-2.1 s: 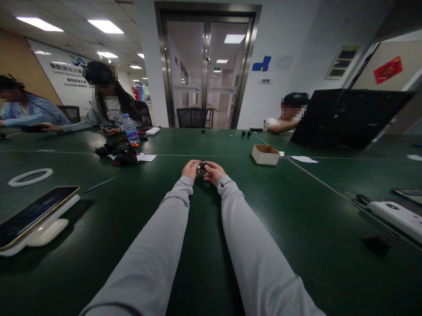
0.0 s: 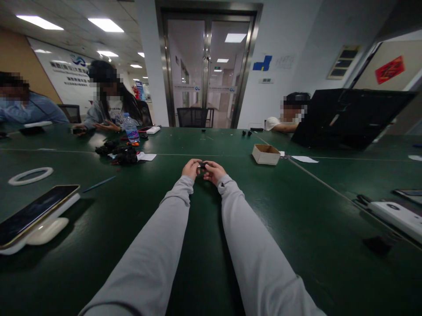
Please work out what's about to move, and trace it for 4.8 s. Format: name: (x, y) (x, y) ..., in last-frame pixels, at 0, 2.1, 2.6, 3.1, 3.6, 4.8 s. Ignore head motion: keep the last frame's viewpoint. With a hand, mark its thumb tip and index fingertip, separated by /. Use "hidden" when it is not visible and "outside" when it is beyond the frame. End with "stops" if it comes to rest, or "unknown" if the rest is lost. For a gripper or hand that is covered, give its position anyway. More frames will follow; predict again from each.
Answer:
small black lens barrel with silver ring: (202, 166) hidden hidden hidden (26, 258) (26, 258)
small black lens barrel with silver ring: (384, 241) hidden (257, 187) (218, 175) (210, 168) (207, 169)

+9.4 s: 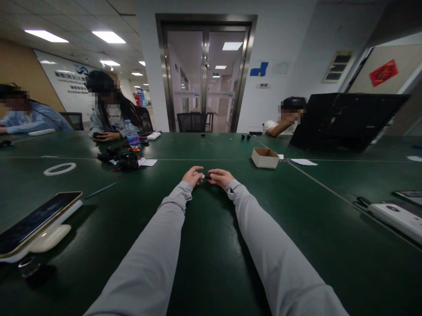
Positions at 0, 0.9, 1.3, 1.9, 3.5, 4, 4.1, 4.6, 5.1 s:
small black lens barrel with silver ring: (28, 267) (28, 267) (28, 267) (28, 267) hidden (129, 211) (140, 201) (190, 176) (202, 171)
small black lens barrel with silver ring: (206, 176) (206, 175) (207, 175) (206, 176) hidden hidden hidden hidden (387, 243)

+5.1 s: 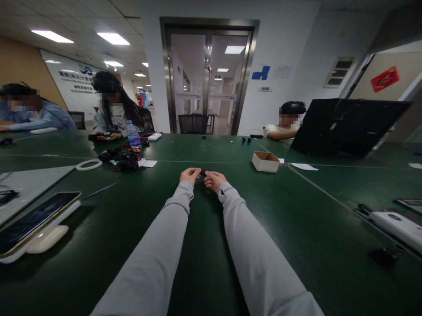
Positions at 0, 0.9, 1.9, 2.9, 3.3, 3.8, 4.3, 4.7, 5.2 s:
left hand: (202, 168)/(199, 171) (199, 168)/(200, 174) (195, 168)/(196, 180) (200, 168)/(201, 170) stops

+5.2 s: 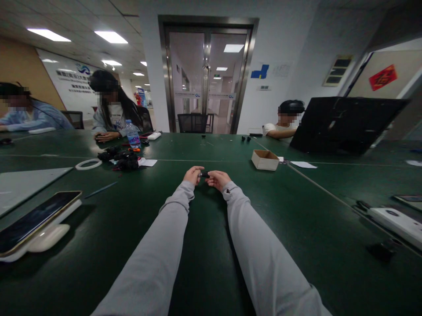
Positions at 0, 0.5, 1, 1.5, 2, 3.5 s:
left hand: (200, 169)/(204, 169) (199, 171)/(204, 169) (202, 169)/(202, 174) (200, 168)/(201, 179) (201, 169)/(201, 178) (204, 172)/(203, 172)

